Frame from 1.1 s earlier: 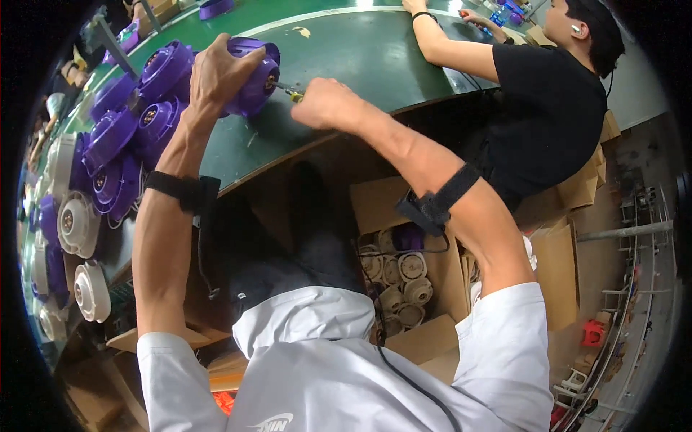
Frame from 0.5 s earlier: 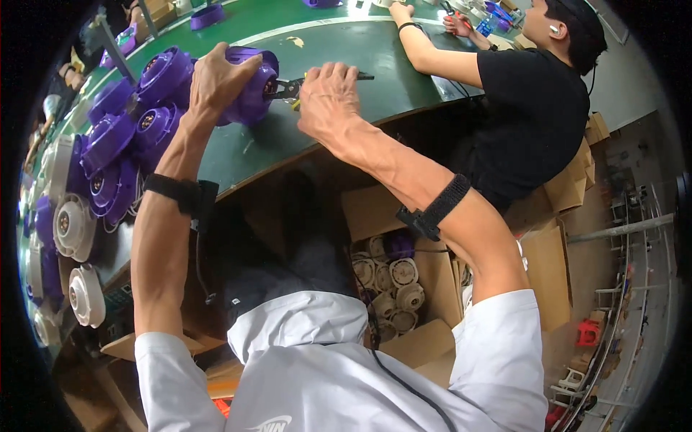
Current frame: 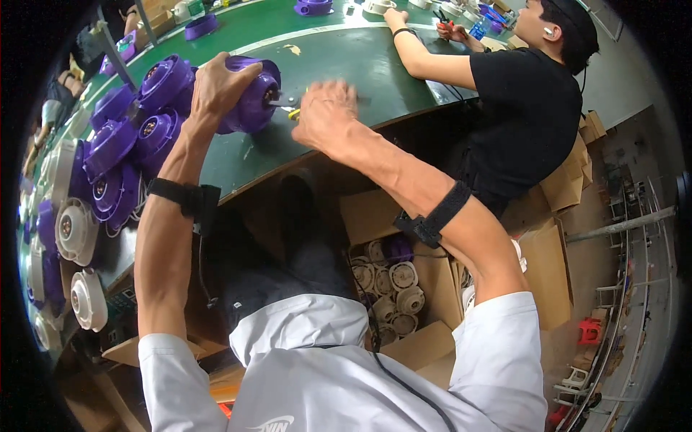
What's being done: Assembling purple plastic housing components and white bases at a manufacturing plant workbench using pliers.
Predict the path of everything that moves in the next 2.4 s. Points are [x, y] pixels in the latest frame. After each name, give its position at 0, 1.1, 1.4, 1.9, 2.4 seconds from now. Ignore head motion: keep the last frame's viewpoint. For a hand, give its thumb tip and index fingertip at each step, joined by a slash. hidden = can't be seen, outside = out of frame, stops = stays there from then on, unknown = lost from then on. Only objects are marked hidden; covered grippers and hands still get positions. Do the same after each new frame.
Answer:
purple plastic housing: [252, 96] [244, 99] [243, 106] [239, 110] [242, 104]
yellow-handled pliers: [292, 107] [287, 103] [284, 91] stops
left hand: [260, 66]/[235, 65] [243, 71]/[217, 71] [234, 72]/[212, 83] [233, 71]/[210, 85] [240, 69]/[214, 76]
right hand: [307, 122]/[322, 96] [302, 120]/[317, 90] [304, 98]/[313, 68] [306, 107]/[315, 75] [313, 101]/[323, 73]

